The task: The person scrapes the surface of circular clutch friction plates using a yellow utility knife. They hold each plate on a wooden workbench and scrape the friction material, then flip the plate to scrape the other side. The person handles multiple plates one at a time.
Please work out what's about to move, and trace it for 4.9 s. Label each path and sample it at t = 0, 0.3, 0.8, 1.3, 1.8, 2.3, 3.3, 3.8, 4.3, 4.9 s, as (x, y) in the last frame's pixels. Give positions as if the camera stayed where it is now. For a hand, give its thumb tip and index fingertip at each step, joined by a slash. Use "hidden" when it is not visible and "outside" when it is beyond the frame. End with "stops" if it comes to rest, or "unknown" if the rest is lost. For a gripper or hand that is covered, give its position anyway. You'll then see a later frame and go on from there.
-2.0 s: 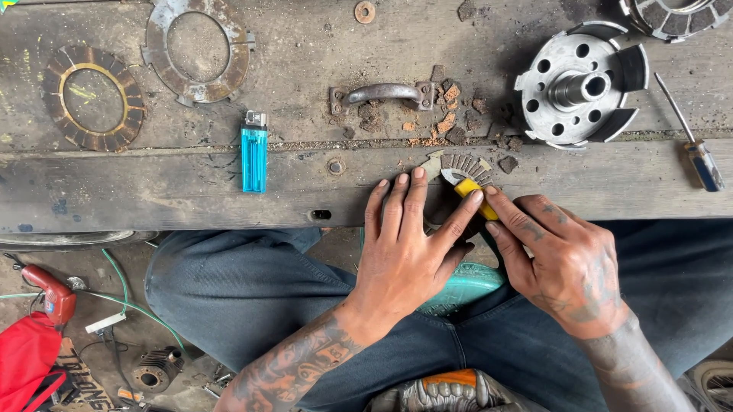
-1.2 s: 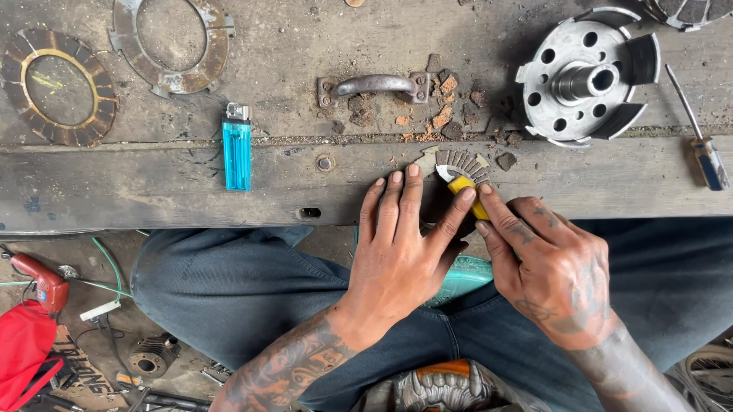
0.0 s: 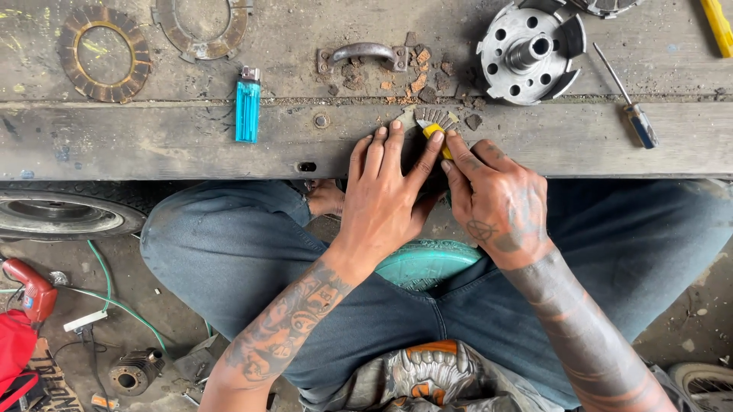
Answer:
right hand: (449, 161)/(447, 132) (447, 161)/(445, 132) (451, 159)/(446, 129) (444, 154)/(442, 123) (456, 166)/(453, 137) (454, 159)/(448, 133) (450, 158)/(446, 126) (451, 160)/(447, 129) (464, 156)/(450, 125) (463, 153)/(454, 121)

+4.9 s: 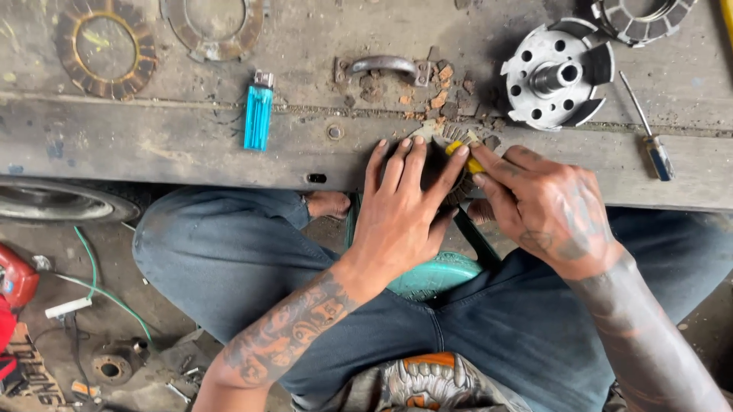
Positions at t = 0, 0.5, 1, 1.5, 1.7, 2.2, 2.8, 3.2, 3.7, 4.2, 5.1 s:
yellow utility knife: (471, 162) (469, 163) (468, 158) (534, 185) (573, 240) (698, 370) outside outside outside outside outside
partly scraped clutch friction plate: (442, 160) (440, 163) (436, 164) (435, 169) (440, 177) (410, 212) outside outside outside outside outside
left hand: (454, 210)/(465, 148) (452, 208)/(463, 148) (459, 208)/(457, 145) (449, 225)/(445, 186) (433, 210)/(442, 202) (388, 232)/(411, 227) outside outside outside outside outside
right hand: (482, 178)/(474, 143) (482, 180)/(475, 145) (476, 171)/(470, 138) (552, 195)/(536, 166) (590, 254)/(575, 212) (722, 402)/(712, 334) outside outside outside outside outside

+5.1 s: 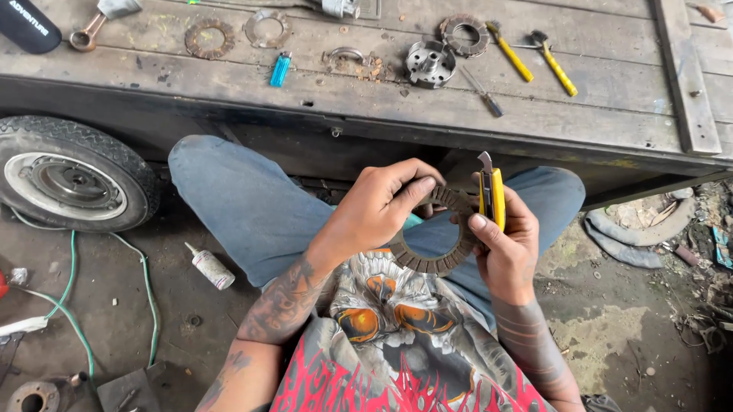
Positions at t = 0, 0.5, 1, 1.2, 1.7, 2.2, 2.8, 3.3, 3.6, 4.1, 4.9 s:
yellow utility knife: (491, 197) (456, 139) (412, 76) (400, 70) (384, 67) (397, 67) (386, 87) (380, 90) (379, 87) (375, 82) (378, 88)
partly scraped clutch friction plate: (432, 230) (406, 186) (379, 104) (372, 88) (363, 76) (363, 74) (365, 78) (368, 83) (368, 84) (369, 89) (368, 81)
left hand: (431, 179)/(447, 185) (391, 160)/(398, 151) (355, 92)/(359, 76) (352, 80)/(356, 70) (358, 85)/(356, 78) (366, 105)/(360, 89) (374, 98)/(357, 72) (370, 109)/(364, 72) (370, 111)/(364, 73) (368, 116)/(363, 74) (370, 110)/(369, 71)
right hand: (470, 223)/(481, 182) (430, 157)/(439, 135) (398, 87)/(413, 74) (390, 74)/(402, 60) (382, 70)/(387, 51) (390, 73)/(397, 53) (386, 97)/(390, 79) (384, 99)/(384, 84) (383, 95)/(382, 83) (379, 89)/(380, 78) (380, 96)/(382, 84)

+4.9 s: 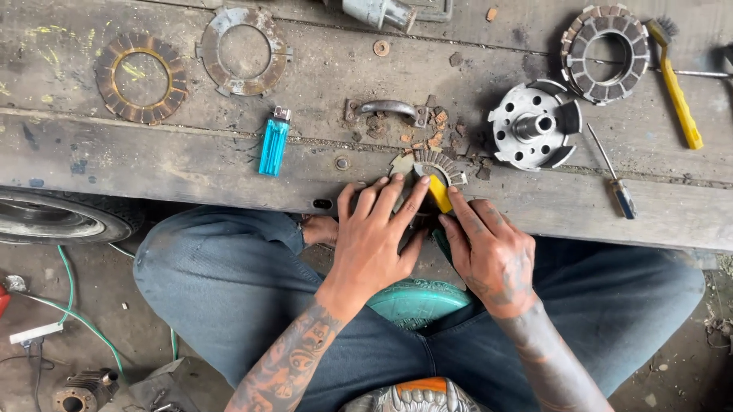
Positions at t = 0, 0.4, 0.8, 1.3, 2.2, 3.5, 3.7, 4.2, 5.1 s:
yellow utility knife: (442, 198) (441, 192) (437, 187) (440, 187) (441, 184) (438, 185) (438, 184) (439, 181) (441, 177)
left hand: (424, 230)/(430, 179) (421, 227)/(428, 175) (417, 228)/(424, 172) (415, 225)/(424, 170) (418, 227)/(421, 167) (421, 224)/(410, 160) stops
right hand: (444, 215)/(449, 191) (444, 209)/(444, 184) (443, 204)/(444, 179) (447, 206)/(445, 179) (452, 205)/(445, 171) (451, 206)/(447, 171) (451, 202)/(446, 168) (450, 202)/(447, 168) (451, 194)/(448, 162)

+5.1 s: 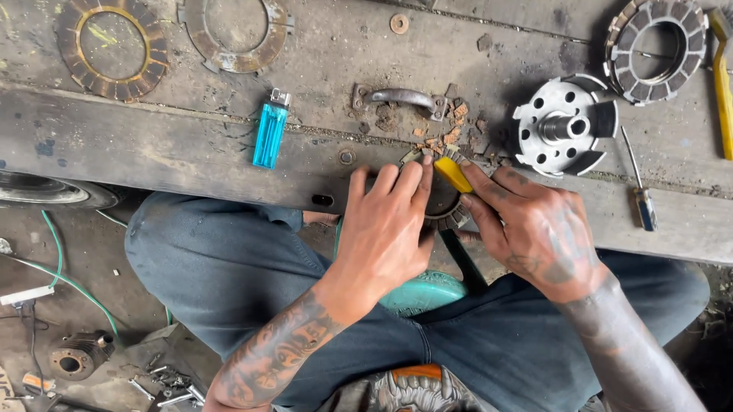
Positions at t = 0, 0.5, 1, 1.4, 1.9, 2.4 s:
yellow utility knife: (457, 179) (458, 181) (453, 177) (526, 232) (544, 233) (553, 228)
partly scraped clutch friction plate: (436, 189) (436, 190) (433, 189) (432, 195) (451, 266) (451, 266)
left hand: (431, 230)/(425, 156) (431, 231)/(425, 160) (430, 228)/(425, 159) (450, 224)/(433, 168) (403, 370)/(369, 372) outside
right hand: (466, 198)/(466, 162) (471, 202)/(466, 164) (463, 200)/(462, 162) (535, 254)/(535, 220) (543, 247)/(555, 226) (558, 247)/(591, 223)

